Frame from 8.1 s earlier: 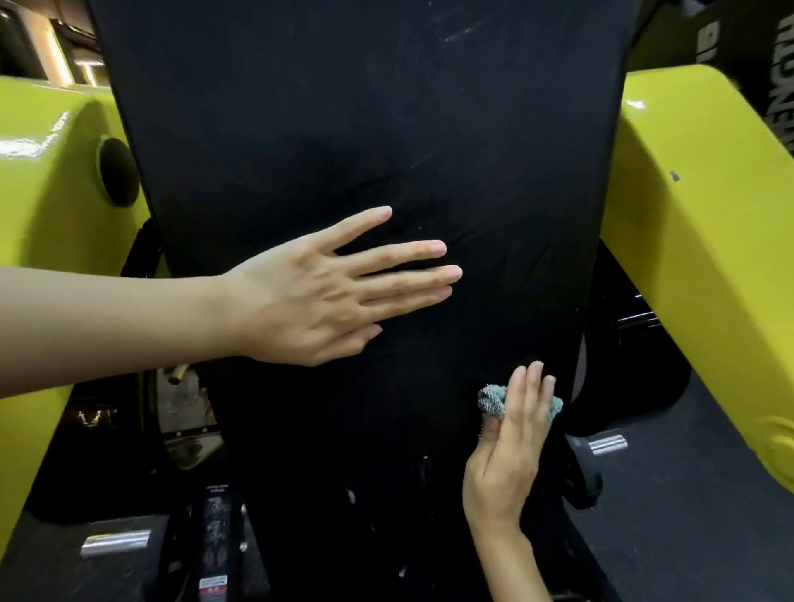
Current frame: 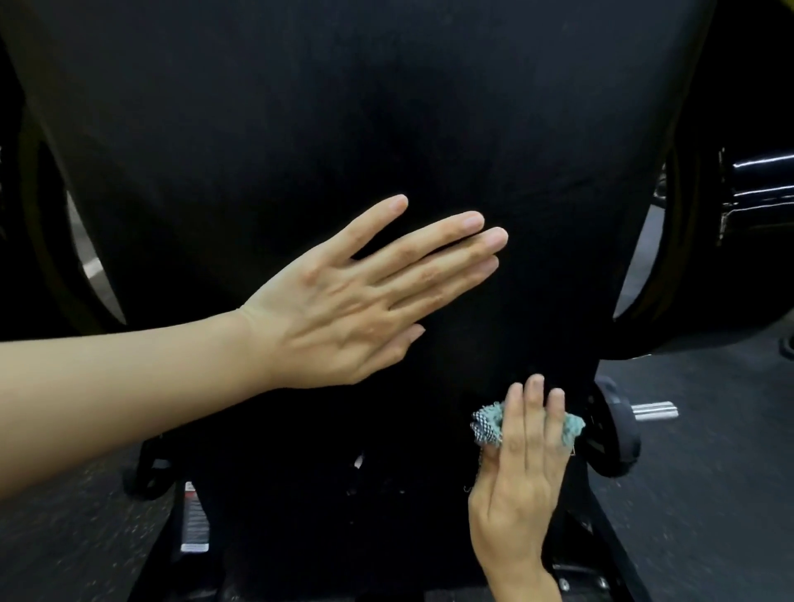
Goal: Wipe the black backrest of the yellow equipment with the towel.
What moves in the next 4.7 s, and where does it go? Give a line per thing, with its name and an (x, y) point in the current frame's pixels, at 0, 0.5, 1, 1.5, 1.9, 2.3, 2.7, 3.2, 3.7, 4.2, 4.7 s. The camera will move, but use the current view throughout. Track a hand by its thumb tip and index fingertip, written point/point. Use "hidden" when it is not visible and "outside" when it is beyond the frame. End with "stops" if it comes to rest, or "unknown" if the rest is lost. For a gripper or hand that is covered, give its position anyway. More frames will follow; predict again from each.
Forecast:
light teal knitted towel: (527, 427) (581, 323) (496, 492) (536, 389) (432, 497) (495, 419) (371, 478) (442, 454) (286, 469) (383, 457) (438, 449)
left hand: (419, 305)/(484, 237) (414, 351)/(471, 286) (401, 390)/(465, 348) (397, 397)/(459, 357) (390, 399)/(452, 362) (390, 403)/(452, 362) (375, 410)/(436, 373) (335, 414)/(399, 392) (325, 405)/(394, 387) (328, 400)/(394, 376) (323, 400)/(390, 374)
right hand: (499, 432)/(524, 384) (555, 332)/(585, 274) (480, 487)/(484, 447) (514, 401)/(530, 347) (419, 497)/(416, 469) (473, 429)/(501, 374) (351, 486)/(357, 445) (415, 459)/(442, 414) (266, 483)/(271, 436) (347, 462)/(392, 420) (404, 457)/(434, 401)

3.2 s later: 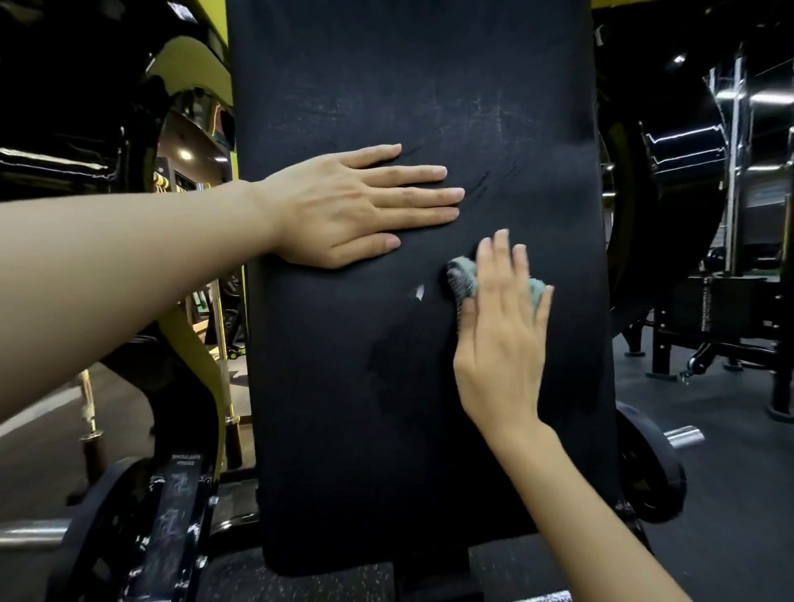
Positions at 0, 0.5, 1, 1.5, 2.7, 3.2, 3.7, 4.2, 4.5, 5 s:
light teal knitted towel: (496, 285) (345, 316) (442, 289) (492, 276) (284, 327) (480, 309) (437, 392) (573, 342) (492, 367) (553, 327)
left hand: (398, 233)/(453, 204) (391, 217)/(449, 195) (393, 212)/(448, 189) (390, 208)/(446, 182) (392, 206)/(445, 179) (388, 216)/(437, 177) (394, 238)/(437, 192) (404, 257)/(445, 206) (414, 268)/(452, 215) (444, 317)/(483, 264)
right hand: (472, 297)/(489, 242) (323, 335)/(334, 272) (407, 298)/(447, 249) (462, 289)/(480, 234) (274, 339)/(269, 278) (458, 321)/(469, 270) (417, 406)/(421, 348) (559, 351)/(580, 303) (466, 383)/(484, 330) (543, 339)/(543, 287)

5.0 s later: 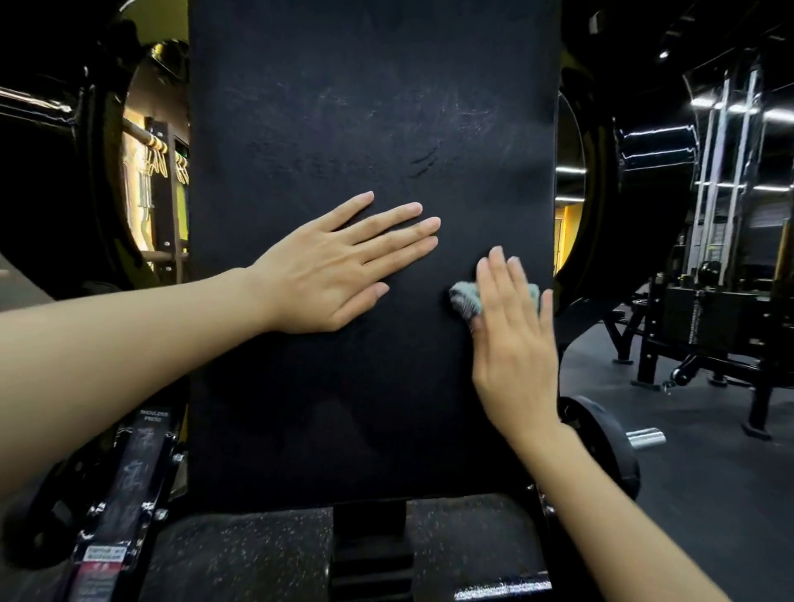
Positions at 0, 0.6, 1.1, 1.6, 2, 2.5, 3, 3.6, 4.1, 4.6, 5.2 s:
light teal knitted towel: (495, 300) (510, 404) (530, 292) (500, 436) (504, 340) (469, 422) (308, 429) (515, 396) (340, 429) (413, 406) (398, 409)
left hand: (385, 278)/(429, 230) (400, 299)/(444, 251) (402, 299)/(447, 254) (403, 299)/(446, 254) (404, 299)/(448, 254) (346, 315)/(402, 284) stops
right hand: (484, 311)/(490, 261) (495, 414)/(500, 364) (516, 305)/(528, 258) (487, 441)/(486, 390) (489, 348)/(500, 301) (454, 427)/(466, 381) (293, 438)/(280, 386) (501, 406)/(514, 361) (338, 438)/(326, 385) (397, 417)/(405, 367) (389, 421)/(387, 368)

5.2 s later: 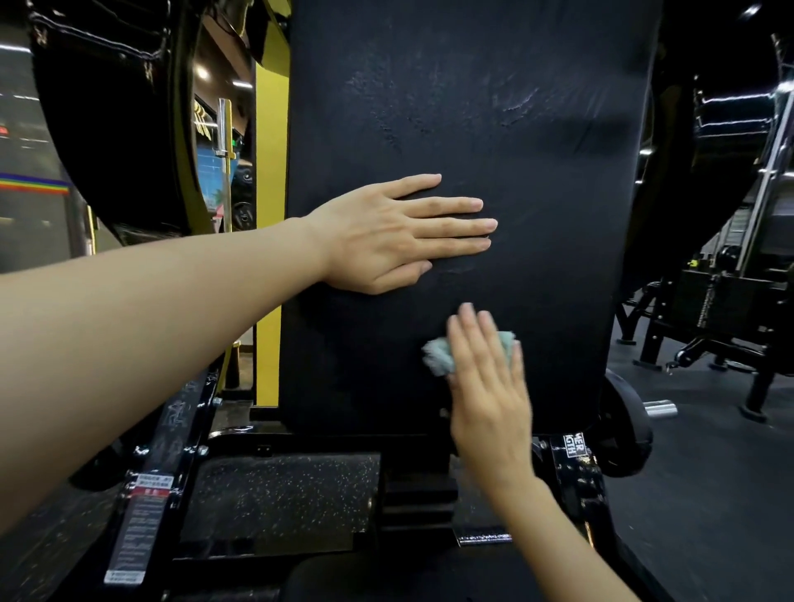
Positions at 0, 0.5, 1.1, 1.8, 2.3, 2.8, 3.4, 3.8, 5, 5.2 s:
light teal knitted towel: (470, 354) (406, 366) (318, 355) (294, 343) (332, 409) (376, 391) (564, 359) (527, 310) (462, 405) (463, 419)
left hand: (426, 257)/(484, 230) (397, 260)/(453, 237) (398, 257)/(453, 236) (397, 256)/(452, 232) (397, 256)/(452, 232) (397, 256)/(452, 232) (398, 258)/(453, 232) (397, 264)/(454, 230) (396, 421)/(427, 361) (426, 423)/(444, 358)
right hand: (459, 365)/(462, 315) (394, 379)/(387, 328) (320, 373)/(288, 319) (297, 342)/(259, 309) (335, 412)/(291, 380) (389, 397)/(344, 365) (556, 367)/(550, 324) (515, 322)/(516, 274) (464, 422)/(433, 390) (472, 396)/(442, 365)

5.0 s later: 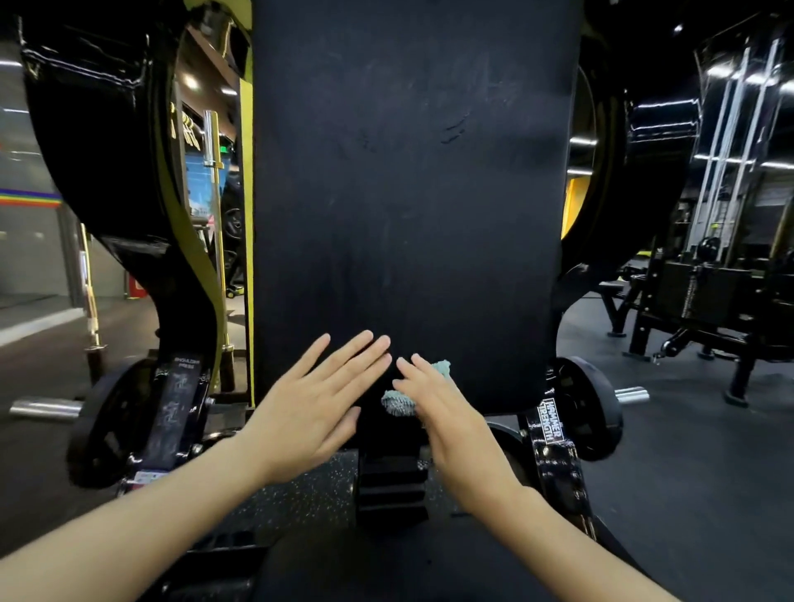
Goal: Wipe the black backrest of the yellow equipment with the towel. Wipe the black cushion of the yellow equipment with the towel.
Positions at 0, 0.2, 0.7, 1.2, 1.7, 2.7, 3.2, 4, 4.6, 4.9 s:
light teal knitted towel: (417, 390) (413, 400) (410, 436) (388, 456) (364, 466) (313, 533) outside (327, 585) (364, 560) (365, 565)
left hand: (358, 405)/(385, 351) (380, 404)/(396, 348) (392, 424)/(399, 390) (389, 410)/(379, 411) (359, 411)/(358, 411) (302, 474)/(307, 463) (287, 573)/(292, 561) (272, 562)/(279, 533) (290, 593)/(289, 544) (288, 590)/(286, 543)
right hand: (419, 404)/(392, 378) (421, 380)/(396, 355) (417, 385)/(386, 378) (409, 392)/(390, 398) (399, 420)/(389, 411) (346, 481)/(340, 478) (334, 580)/(326, 567) outside/(292, 551) (348, 567)/(341, 527) (333, 551)/(346, 522)

